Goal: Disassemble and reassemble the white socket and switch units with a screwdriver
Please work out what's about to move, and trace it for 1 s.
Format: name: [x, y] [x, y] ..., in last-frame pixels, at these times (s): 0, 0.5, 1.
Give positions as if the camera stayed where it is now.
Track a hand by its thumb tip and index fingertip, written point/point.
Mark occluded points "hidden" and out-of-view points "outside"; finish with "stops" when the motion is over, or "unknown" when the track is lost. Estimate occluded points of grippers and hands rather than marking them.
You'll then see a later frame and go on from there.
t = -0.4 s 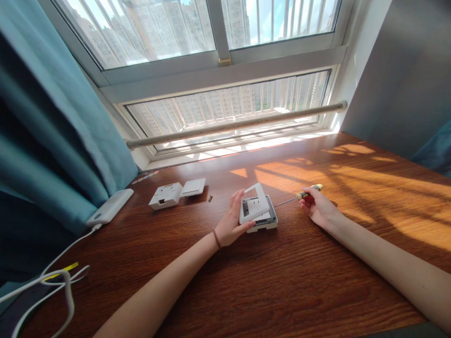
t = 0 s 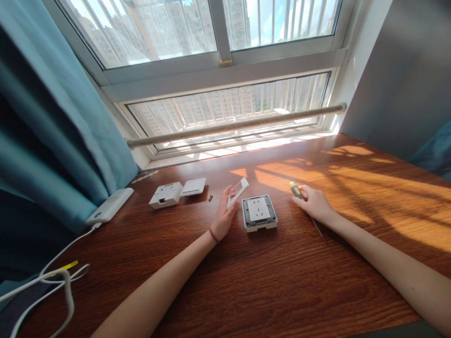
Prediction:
white socket cover frame: [237, 192] [253, 206] [259, 209]
left hand: [236, 200]/[233, 187] [253, 222]/[244, 191] [261, 235]/[249, 197]
right hand: [294, 199]/[295, 194] [292, 204]/[291, 203] [281, 212]/[276, 205]

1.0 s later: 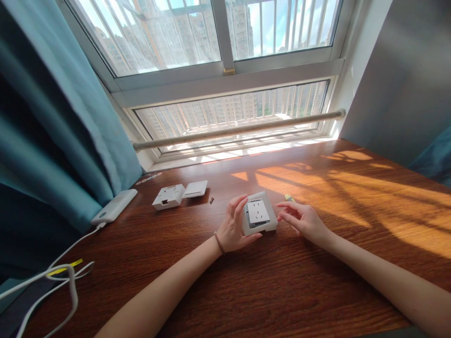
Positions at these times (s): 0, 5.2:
white socket cover frame: [259, 212] [300, 186]
right hand: [280, 214]/[275, 208] [293, 207]/[303, 210]

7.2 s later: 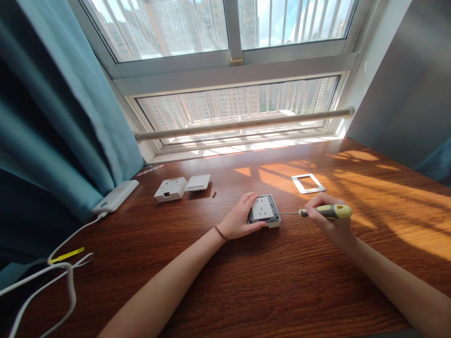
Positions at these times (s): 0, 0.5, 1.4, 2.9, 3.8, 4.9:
yellow and gray screwdriver: [309, 212] [307, 205] [300, 203] [278, 182] [273, 186] [274, 184]
right hand: [305, 206]/[312, 215] [305, 200]/[312, 209] [296, 199]/[303, 203] [278, 187]/[276, 176] [274, 185]/[274, 176] [274, 178]/[276, 165]

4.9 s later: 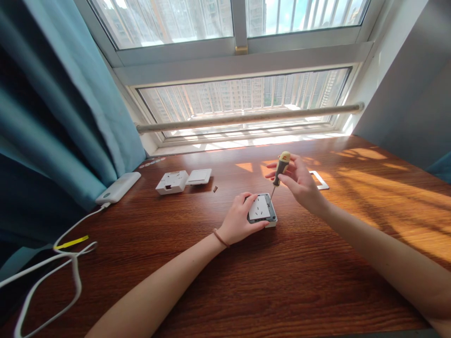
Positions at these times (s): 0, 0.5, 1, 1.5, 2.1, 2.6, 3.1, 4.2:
right hand: [277, 175]/[279, 161] [275, 179]/[279, 155] [275, 178]/[280, 161] [275, 177]/[281, 161] [275, 176]/[280, 158] [278, 176]/[284, 160] [280, 175]/[284, 152] [276, 178]/[283, 153]

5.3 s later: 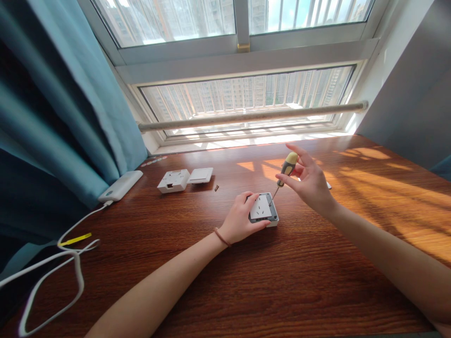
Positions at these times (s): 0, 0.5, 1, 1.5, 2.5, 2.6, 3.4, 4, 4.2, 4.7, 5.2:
yellow and gray screwdriver: [281, 181] [280, 179] [287, 193] [285, 194] [285, 198] [286, 198] [286, 198] [285, 201] [284, 201] [294, 194] [322, 200]
left hand: [269, 224]/[261, 196] [269, 224]/[261, 196] [268, 225]/[261, 196] [268, 225]/[261, 196] [268, 225]/[261, 196] [268, 225]/[261, 196] [268, 225]/[261, 197] [269, 225]/[262, 197] [269, 225]/[262, 198] [267, 222]/[260, 194] [271, 215]/[275, 195]
right hand: [278, 176]/[287, 148] [281, 175]/[285, 154] [275, 204]/[275, 204] [273, 208]/[271, 206] [272, 202]/[274, 206] [274, 202]/[275, 205] [276, 202]/[275, 203] [274, 204]/[274, 206] [274, 204]/[274, 206] [277, 201]/[282, 200] [325, 175]/[325, 181]

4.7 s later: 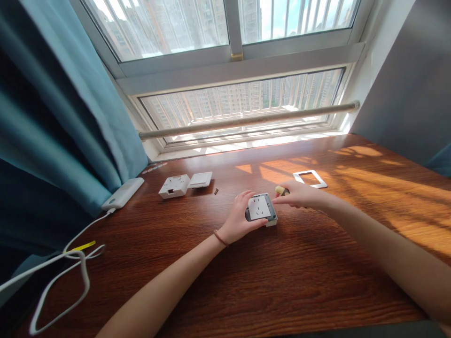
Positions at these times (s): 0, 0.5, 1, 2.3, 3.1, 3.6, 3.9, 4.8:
yellow and gray screwdriver: [290, 193] [317, 198] [299, 191] [269, 182] [279, 178] stops
left hand: [266, 222]/[258, 195] [269, 215]/[272, 196] stops
right hand: [275, 201]/[279, 200] [318, 174]/[319, 179] [310, 187]/[323, 180] [273, 177]/[269, 157] [284, 165]/[285, 153] [283, 162]/[291, 151] [285, 161]/[289, 150] [279, 168]/[292, 156]

